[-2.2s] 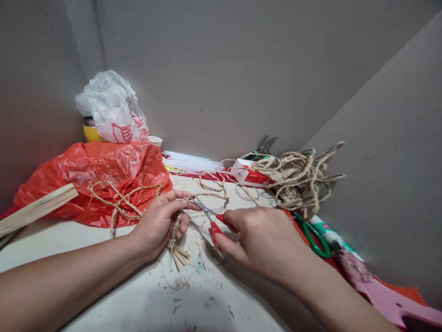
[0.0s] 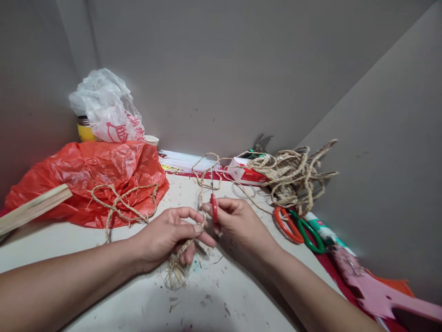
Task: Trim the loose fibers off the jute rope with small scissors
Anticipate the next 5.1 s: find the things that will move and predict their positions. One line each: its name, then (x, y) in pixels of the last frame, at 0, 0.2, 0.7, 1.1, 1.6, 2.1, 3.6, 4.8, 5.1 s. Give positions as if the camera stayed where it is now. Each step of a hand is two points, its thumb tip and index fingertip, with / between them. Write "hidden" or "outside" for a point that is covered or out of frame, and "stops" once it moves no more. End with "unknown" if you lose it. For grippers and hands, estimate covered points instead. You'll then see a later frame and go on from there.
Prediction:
small red-handled scissors: (213, 199) (219, 198) (217, 218) (210, 218) (209, 218) (210, 218) (233, 186) (227, 195) (226, 193)
thin braided jute rope with tassel: (198, 227) (189, 216) (184, 216) (183, 217) (182, 218) (183, 217) (206, 218) (204, 217) (206, 215)
left hand: (205, 227)/(202, 223) (195, 215)/(193, 208) (191, 211)/(190, 204) (192, 211)/(190, 204) (192, 210)/(188, 204) (192, 210)/(187, 203) (204, 220)/(204, 222) (201, 212)/(202, 228) (206, 216)/(206, 218)
right hand: (206, 203)/(213, 220) (213, 210)/(228, 225) (226, 232)/(241, 232) (219, 229)/(232, 231) (218, 229)/(233, 234) (218, 226)/(233, 236) (218, 197)/(215, 203) (210, 208)/(205, 210) (211, 206)/(208, 212)

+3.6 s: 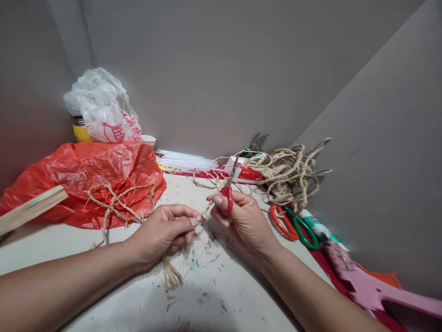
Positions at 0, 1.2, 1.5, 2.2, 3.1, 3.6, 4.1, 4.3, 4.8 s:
small red-handled scissors: (229, 185) (223, 195) (222, 192) (199, 214) (201, 213) (202, 213) (205, 208) (208, 205) (205, 210)
thin braided jute rope with tassel: (202, 218) (201, 216) (202, 214) (182, 192) (180, 194) (182, 196) (182, 201) (184, 199) (179, 197)
left hand: (201, 219)/(201, 221) (197, 212)/(199, 227) (202, 215)/(202, 217) (184, 196)/(183, 197) (182, 198)/(184, 197) (185, 200)/(185, 201) (181, 200)/(186, 200) (184, 201)/(185, 195) (181, 198)/(180, 195)
right hand: (214, 196)/(211, 202) (206, 208)/(201, 210) (207, 206)/(205, 211) (205, 225)/(216, 232) (208, 223)/(219, 230) (209, 221)/(220, 231) (211, 217)/(219, 226) (213, 213)/(222, 222) (210, 220)/(214, 214)

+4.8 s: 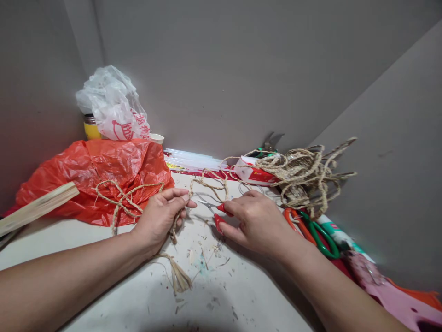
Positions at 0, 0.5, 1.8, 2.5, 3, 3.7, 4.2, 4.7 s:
small red-handled scissors: (215, 211) (212, 212) (214, 211) (214, 212) (224, 196) (237, 189) (217, 212) (217, 215)
thin braided jute rope with tassel: (189, 196) (192, 198) (194, 201) (195, 199) (210, 219) (212, 219) (196, 198) (197, 199)
left hand: (191, 197)/(189, 195) (194, 202)/(192, 199) (201, 207)/(195, 198) (203, 206)/(198, 197) (216, 227)/(206, 207) (215, 220)/(210, 224) (195, 201)/(196, 203) (200, 202)/(198, 203)
right hand: (221, 221)/(224, 216) (218, 222)/(227, 223) (220, 219)/(233, 225) (222, 222)/(234, 232) (213, 210)/(217, 221) (225, 198)/(230, 212) (226, 223)/(236, 227) (224, 227)/(236, 228)

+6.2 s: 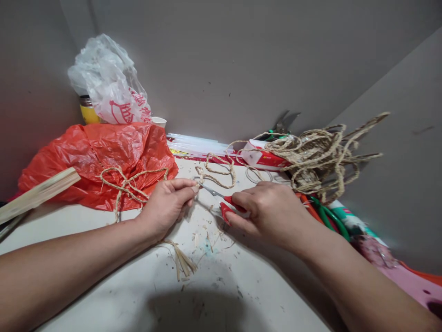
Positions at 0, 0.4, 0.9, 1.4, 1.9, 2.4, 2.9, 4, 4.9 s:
small red-handled scissors: (222, 200) (221, 202) (233, 183) (252, 168) (281, 157) (280, 157) (261, 163) (222, 185) (225, 184)
thin braided jute rope with tassel: (198, 185) (199, 188) (201, 186) (220, 199) (228, 197) (226, 192) (214, 181) (193, 177) (201, 177)
left hand: (203, 188)/(202, 191) (203, 191)/(201, 196) (204, 189)/(204, 191) (220, 207)/(222, 206) (222, 210)/(222, 212) (222, 208)/(225, 201) (210, 190)/(209, 193) (199, 186)/(200, 176) (198, 185)/(209, 180)
right hand: (226, 211)/(245, 216) (227, 213)/(245, 219) (227, 194)/(243, 210) (237, 179)/(239, 191) (257, 167)/(258, 179) (254, 170)/(258, 187) (241, 177)/(249, 194) (227, 197)/(238, 209) (226, 196)/(236, 207)

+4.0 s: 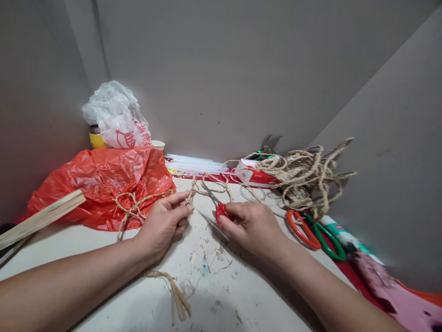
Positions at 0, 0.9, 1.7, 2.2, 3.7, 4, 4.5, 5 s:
small red-handled scissors: (218, 205) (220, 204) (211, 214) (209, 214) (210, 215) (213, 211) (225, 194) (204, 205)
thin braided jute rope with tassel: (190, 197) (197, 198) (191, 203) (190, 204) (191, 204) (191, 202) (206, 211) (199, 222)
left hand: (195, 206)/(197, 197) (194, 205)/(204, 200) (193, 205)/(197, 202) (195, 207)/(196, 205) (197, 210)/(195, 204) (194, 208)/(193, 202) (204, 216)/(209, 213) (203, 229)/(206, 228)
right hand: (222, 216)/(233, 228) (221, 215)/(231, 226) (218, 226)/(226, 222) (215, 226)/(227, 230) (216, 226)/(228, 227) (219, 219)/(229, 227) (217, 203)/(221, 219) (196, 213)/(209, 223)

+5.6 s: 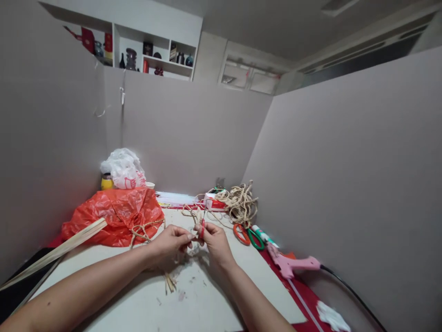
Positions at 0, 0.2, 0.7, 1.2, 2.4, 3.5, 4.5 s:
small red-handled scissors: (202, 228) (204, 225) (200, 228) (205, 226) (188, 242) stops
thin braided jute rope with tassel: (194, 235) (197, 233) (187, 238) (189, 240) (178, 227) stops
left hand: (196, 235)/(195, 246) (198, 237)/(195, 242) (187, 243)/(185, 248) (187, 245)/(184, 250) (177, 231)/(177, 228) (178, 230)/(176, 231) (179, 231)/(178, 233)
right hand: (196, 224)/(200, 235) (199, 223)/(198, 231) (195, 228)/(197, 236) (198, 227)/(201, 235) (192, 252)/(198, 255) (189, 250)/(196, 251) (188, 252)/(195, 252)

